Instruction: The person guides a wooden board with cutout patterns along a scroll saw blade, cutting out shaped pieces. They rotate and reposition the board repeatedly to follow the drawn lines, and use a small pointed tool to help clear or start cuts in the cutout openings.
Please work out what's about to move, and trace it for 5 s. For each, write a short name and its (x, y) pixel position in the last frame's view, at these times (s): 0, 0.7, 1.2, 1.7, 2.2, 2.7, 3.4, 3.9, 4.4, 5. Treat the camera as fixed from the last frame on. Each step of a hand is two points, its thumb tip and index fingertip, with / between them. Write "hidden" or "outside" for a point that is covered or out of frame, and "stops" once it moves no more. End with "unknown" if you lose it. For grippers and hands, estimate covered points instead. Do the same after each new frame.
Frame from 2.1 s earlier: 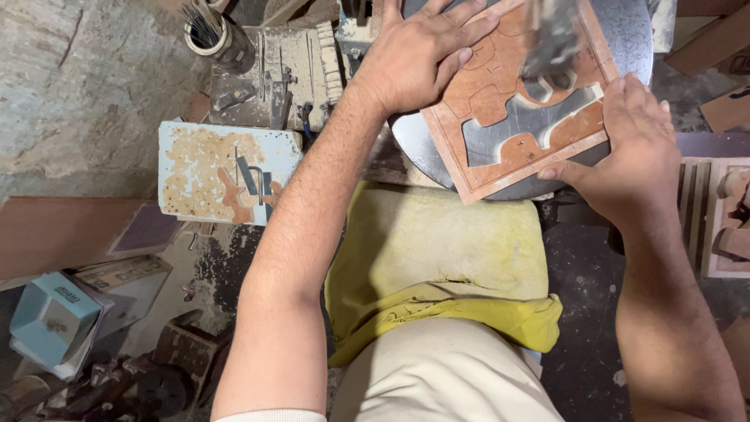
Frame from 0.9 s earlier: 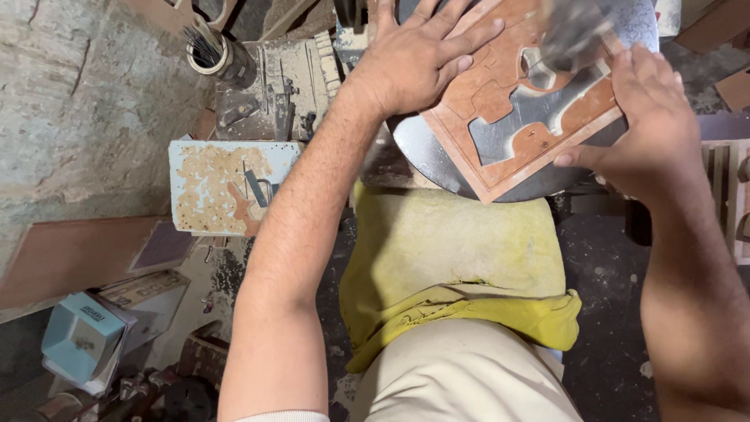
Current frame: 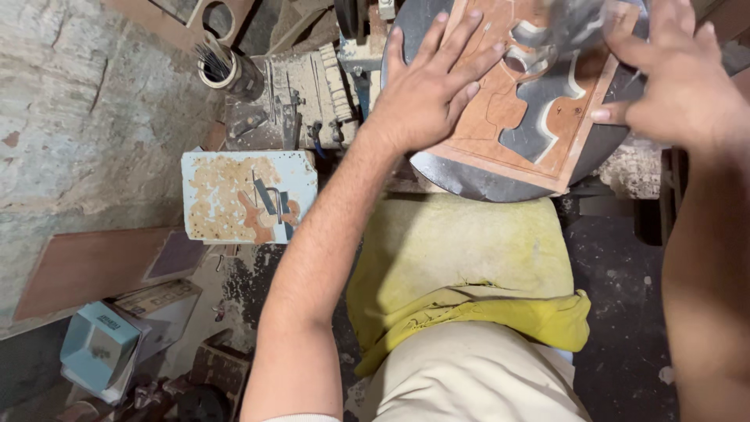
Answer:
wooden board with cutout patterns: (525, 77) (516, 81) (512, 82) (510, 80) (510, 77) (507, 76) (508, 73) (508, 67) (506, 65) (508, 57)
left hand: (473, 84)/(504, 45) (478, 106)/(485, 59) (473, 116)/(481, 71) (471, 108)/(481, 63) (468, 113)/(478, 68) (470, 124)/(472, 73) (491, 153)/(475, 89) (504, 162)/(479, 99) (518, 158)/(481, 96) (512, 154)/(483, 87)
right hand: (598, 115)/(614, 35) (547, 175)/(603, 87) (561, 168)/(602, 72) (564, 154)/(599, 54) (557, 157)/(597, 81) (550, 150)/(591, 51) (578, 119)/(591, 15) (586, 102)/(576, 7) (586, 91)/(570, 27) (587, 88)/outside

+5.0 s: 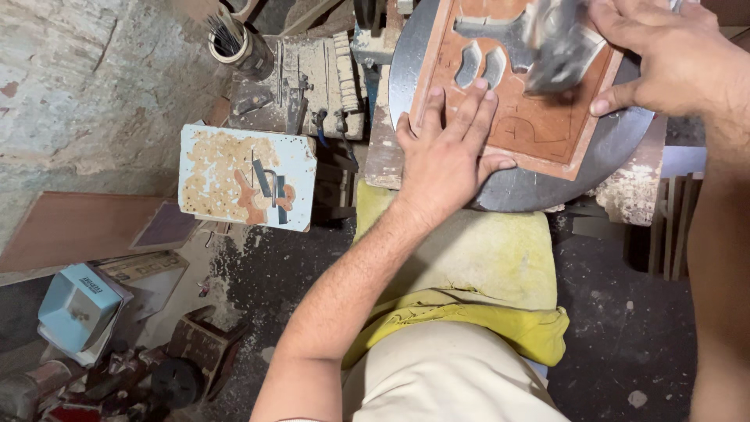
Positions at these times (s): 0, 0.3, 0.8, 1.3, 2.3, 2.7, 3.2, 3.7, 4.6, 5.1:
wooden board with cutout patterns: (519, 68) (519, 70) (518, 73) (521, 75) (549, 75) (552, 74) (559, 70) (563, 67) stops
left hand: (511, 165)/(491, 95) (499, 162)/(490, 89) (477, 149)/(496, 76) (465, 117)/(498, 68) (490, 124)/(487, 75) (488, 113)/(492, 64) (489, 105)/(494, 57) (493, 93)/(497, 46) (493, 108)/(491, 58) (494, 91)/(497, 46)
right hand: (594, 109)/(598, 10) (591, 127)/(611, 48) (575, 150)/(616, 45) (555, 160)/(627, 78) (532, 181)/(616, 122) (563, 184)/(618, 110) (554, 176)/(617, 107) (555, 169)/(625, 99) (567, 172)/(632, 92) (564, 166)/(632, 91)

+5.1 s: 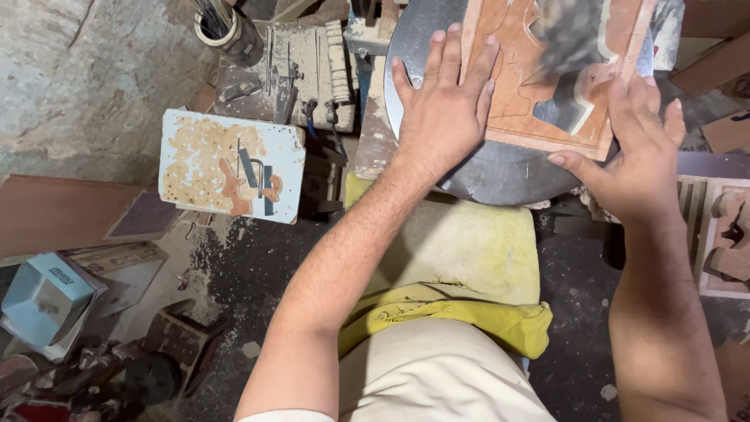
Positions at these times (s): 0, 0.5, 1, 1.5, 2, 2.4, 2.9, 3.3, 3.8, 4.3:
wooden board with cutout patterns: (552, 61) (559, 56) (568, 60) (570, 62) (568, 71) (567, 77) (566, 85) (566, 94) (566, 87) (564, 80)
left hand: (486, 87)/(491, 41) (487, 82)/(496, 34) (489, 77)/(504, 31) (495, 62)/(522, 28) (506, 45)/(529, 9) (511, 36)/(520, 8) (519, 26)/(526, 6) (526, 23)/(527, 13) (520, 19)/outside (500, 29)/outside
right hand: (552, 163)/(619, 92) (547, 165)/(616, 97) (540, 170)/(611, 111) (538, 200)/(597, 129) (506, 204)/(566, 155) (490, 199)/(553, 160) (471, 196)/(538, 166) (460, 189)/(533, 158) (475, 192)/(535, 161) (493, 193)/(547, 158)

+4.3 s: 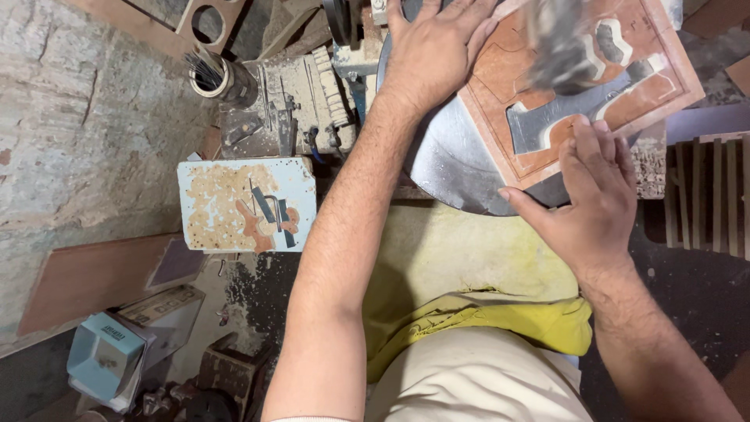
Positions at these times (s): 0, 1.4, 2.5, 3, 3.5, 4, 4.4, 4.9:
wooden board with cutout patterns: (565, 66) (539, 46) (524, 40) (521, 38) (512, 40) (492, 42) (482, 50) (473, 60)
left hand: (488, 26)/outside (471, 75)/(498, 31) (475, 78)/(503, 38) (473, 80)/(496, 38) (473, 84)/(492, 41) (467, 98)/(486, 54) (464, 130)/(482, 85) (485, 162)/(487, 107)
right hand: (510, 192)/(561, 148) (580, 156)/(601, 72) (572, 135)/(599, 47) (560, 127)/(591, 85) (531, 115)/(583, 72) (538, 109)/(586, 43) (544, 89)/(556, 60) (551, 86)/(560, 18)

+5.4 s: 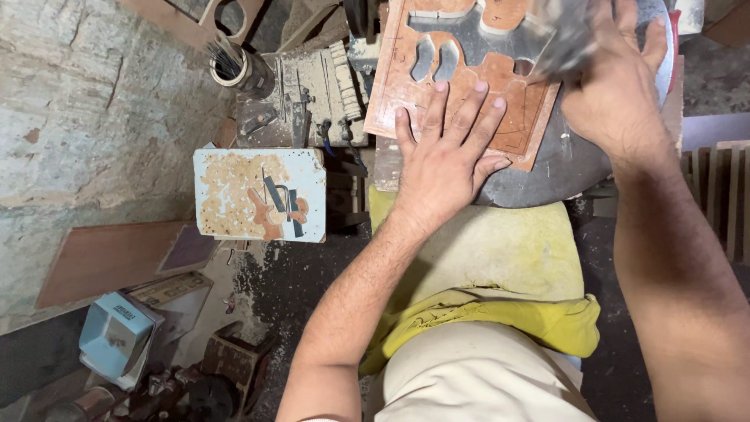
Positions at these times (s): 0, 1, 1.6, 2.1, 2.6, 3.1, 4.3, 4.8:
wooden board with cutout patterns: (473, 61) (472, 52) (473, 45) (474, 43) (473, 39) (472, 33) (473, 26) (455, 37)
left hand: (505, 165)/(500, 102) (512, 156)/(505, 92) (513, 147)/(505, 80) (511, 140)/(507, 70) (510, 134)/(507, 65) (512, 128)/(505, 62) (510, 118)/(506, 51) (507, 126)/(495, 59)
right hand: (568, 79)/(560, 42) (576, 64)/(564, 43) (571, 55)/(561, 29) (578, 59)/(563, 24) (578, 62)/outside (576, 63)/outside (533, 115)/(561, 70) (540, 101)/(544, 78)

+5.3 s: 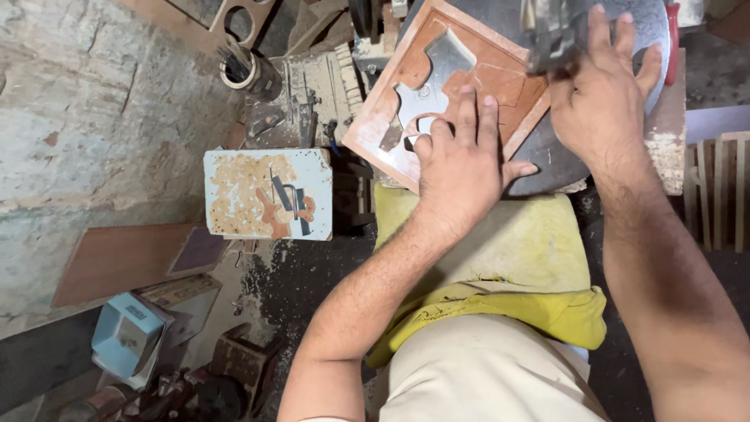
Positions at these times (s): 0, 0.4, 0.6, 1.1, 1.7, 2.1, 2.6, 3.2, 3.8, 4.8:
wooden board with cutout patterns: (449, 109) (449, 112) (448, 111) (450, 112) (451, 113) (454, 111) (456, 109) (459, 109) (466, 112) (466, 110)
left hand: (530, 170)/(482, 96) (498, 100)/(491, 59) (491, 82)/(502, 40) (492, 80)/(503, 38) (493, 79)/(503, 35) (494, 75)/(503, 32) (494, 71)/(501, 27) (491, 67)/(497, 24) (492, 63)/(491, 19) (482, 69)/(488, 26)
right hand: (558, 76)/(555, 63) (557, 76)/(560, 61) (557, 76)/(553, 67) (525, 141)/(556, 73) (522, 152)/(565, 67) (525, 148)/(568, 58) (528, 142)/(561, 57) (534, 134)/(560, 49) (539, 124)/(552, 40) (545, 107)/(557, 47)

